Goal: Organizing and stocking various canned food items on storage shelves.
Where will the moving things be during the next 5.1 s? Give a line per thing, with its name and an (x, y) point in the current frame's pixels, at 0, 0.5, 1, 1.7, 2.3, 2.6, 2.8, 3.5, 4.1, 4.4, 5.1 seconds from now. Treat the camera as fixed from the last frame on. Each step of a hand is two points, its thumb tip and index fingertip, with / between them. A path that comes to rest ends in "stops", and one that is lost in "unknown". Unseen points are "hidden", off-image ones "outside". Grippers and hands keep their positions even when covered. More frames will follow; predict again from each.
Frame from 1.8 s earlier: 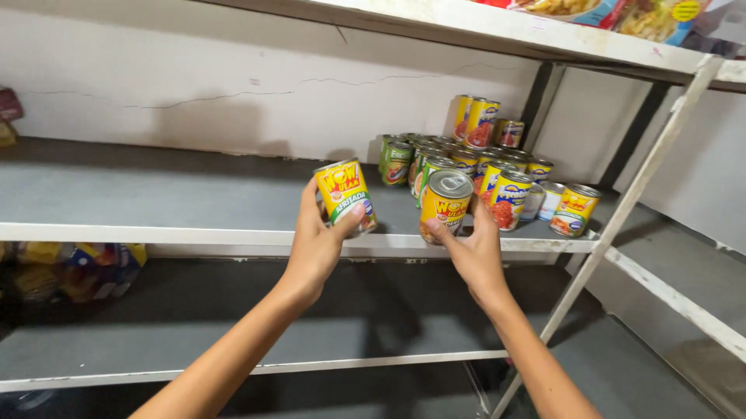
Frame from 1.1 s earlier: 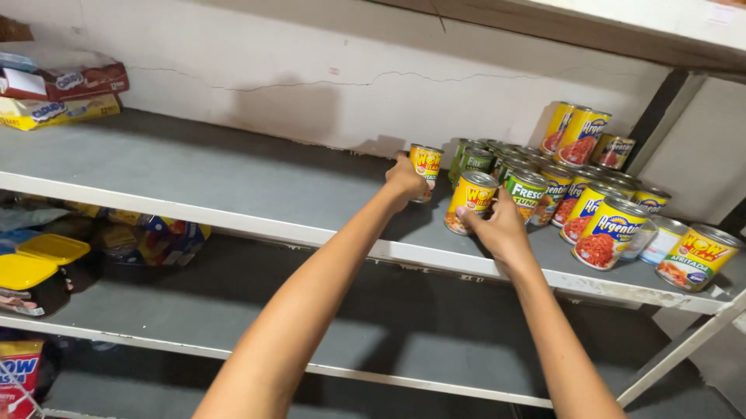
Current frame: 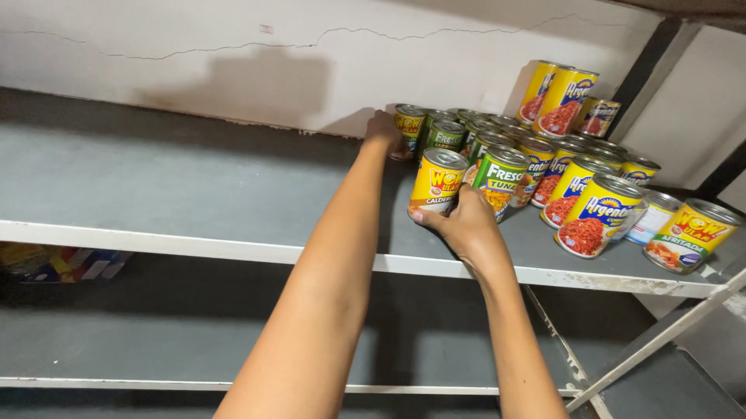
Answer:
yellow Wow Ulam caldereta can: (437, 185) (443, 186) (409, 152) (418, 142) (410, 143) stops
yellow Wow Ulam afritada can: (690, 236) (690, 236) (690, 236) (690, 236) (690, 236) (695, 241) (703, 239) (447, 210) (429, 183) (408, 175) (399, 171)
left hand: (402, 139)/(383, 120) (448, 215)/(437, 196) (413, 170)/(394, 150) (416, 163)/(413, 156) (516, 248)/(514, 228) (509, 251)/(510, 234) (511, 252)/(504, 240) (383, 194)/(392, 158) (445, 211)/(408, 165) (415, 193)/(398, 165) (406, 176)/(387, 143)
right hand: (412, 214)/(429, 201) (419, 225)/(432, 218) (418, 220)/(452, 194) (451, 209)/(451, 201) (728, 245)/outside (692, 236)/outside (692, 224)/outside (440, 193)/(473, 165) (456, 225)/(450, 222) (460, 228)/(454, 230) (461, 232)/(456, 235)

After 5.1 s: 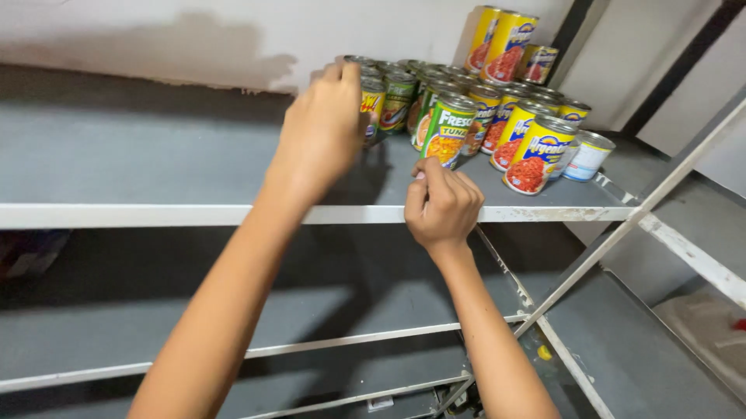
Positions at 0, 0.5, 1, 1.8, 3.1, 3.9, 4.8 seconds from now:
green Fresca tuna caldereta can: hidden hidden outside outside outside (456, 142) (454, 140)
left hand: (371, 117)/(351, 81) (437, 185)/(410, 182) (430, 269)/(437, 218) outside outside (460, 174)/(428, 130) (454, 171)/(414, 137)
right hand: (426, 169)/(422, 172) (436, 195)/(449, 176) (592, 328)/(604, 285) outside outside (481, 188)/(486, 162) (452, 167)/(456, 159)

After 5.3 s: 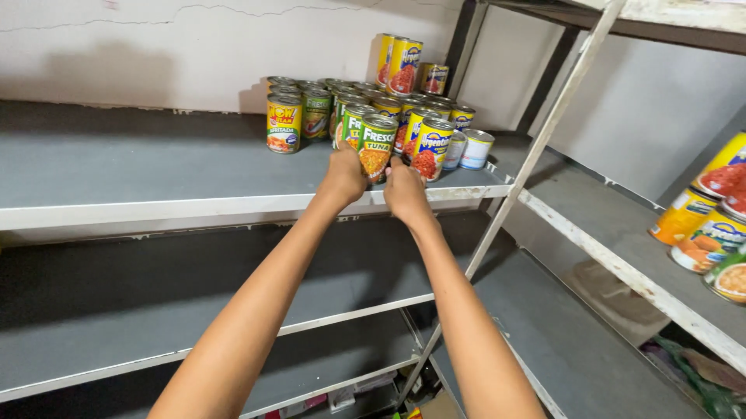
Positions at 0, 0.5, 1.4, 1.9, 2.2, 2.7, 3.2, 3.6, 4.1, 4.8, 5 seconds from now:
green Fresca tuna can with red band: outside outside outside outside outside outside (454, 188) (287, 146) (266, 124) (257, 99) (257, 97)
left hand: (368, 176)/(346, 150) (357, 175)/(345, 137) outside outside outside outside (467, 230)/(442, 179) (298, 175)/(263, 159) (278, 150)/(250, 133) (261, 114)/(238, 101) (256, 110)/(243, 97)
right hand: (389, 168)/(389, 167) (389, 172)/(402, 156) outside outside outside outside (483, 175)/(496, 153) (291, 149)/(287, 112) (269, 162)/(261, 155) (255, 153)/(253, 153) (250, 155)/(252, 154)

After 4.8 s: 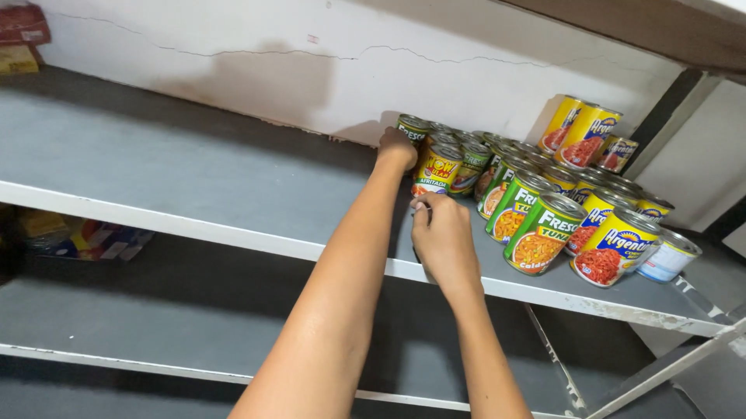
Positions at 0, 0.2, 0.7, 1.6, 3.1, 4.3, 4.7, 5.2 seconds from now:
green Fresca tuna can with orange picture: hidden hidden hidden hidden outside outside (655, 329) (386, 180)
left hand: (410, 153)/(391, 136) (405, 148)/(397, 134) (402, 160)/(391, 151) (410, 353)/(421, 288) outside outside (714, 404)/(644, 307) (394, 203)/(379, 172)
right hand: (421, 204)/(415, 202) (417, 206)/(415, 204) (422, 202)/(423, 201) (430, 306)/(440, 261) outside outside outside (415, 244)/(397, 214)

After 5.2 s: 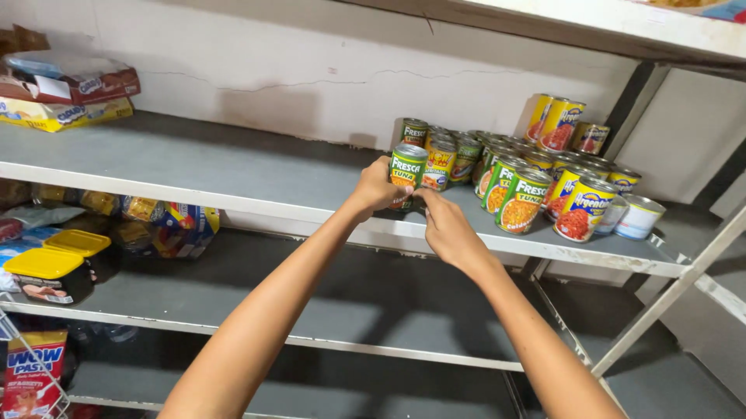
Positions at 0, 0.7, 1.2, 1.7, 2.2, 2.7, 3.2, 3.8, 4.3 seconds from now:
green Fresca tuna can with orange picture: (406, 175) (409, 162) (412, 156) (406, 147) stops
left hand: (412, 189)/(400, 170) (412, 176)/(398, 162) (417, 170)/(396, 153) (411, 208)/(407, 195) (472, 262)/(478, 246) outside outside outside outside
right hand: (428, 209)/(415, 192) (411, 196)/(399, 193) (410, 193)/(407, 189) (426, 189)/(423, 188) (538, 279)/(532, 265) outside outside outside outside

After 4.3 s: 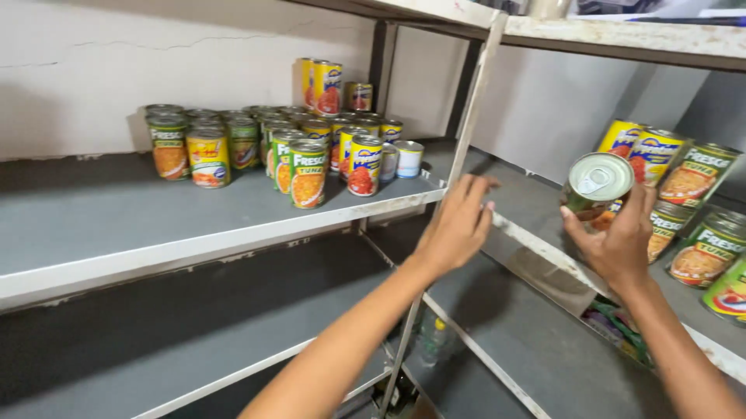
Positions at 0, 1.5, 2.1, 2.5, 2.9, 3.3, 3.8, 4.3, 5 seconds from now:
green Fresca tuna can: (596, 189) (163, 168) (155, 149) (165, 149) (148, 157) (148, 157) (148, 157) hidden hidden
green Fresca tuna can: (661, 230) (661, 230) (661, 230) (661, 230) (661, 230) (661, 230) (661, 230) (661, 230) (649, 222)
left hand: (490, 204)/(494, 184) (183, 192)/(141, 176) (174, 176)/(113, 139) (175, 176)/(147, 151) (145, 166)/(88, 120) (190, 211)/(168, 177) (279, 307)/(266, 251) (522, 308)/(535, 273) (646, 242)/(645, 195)
right hand: (566, 206)/(617, 178) (217, 162)/(210, 152) (183, 143)/(190, 117) (187, 146)/(192, 123) (202, 143)/(196, 108) (202, 177)/(186, 152) (293, 295)/(281, 247) (568, 263)/(569, 261) (644, 269)/(664, 244)

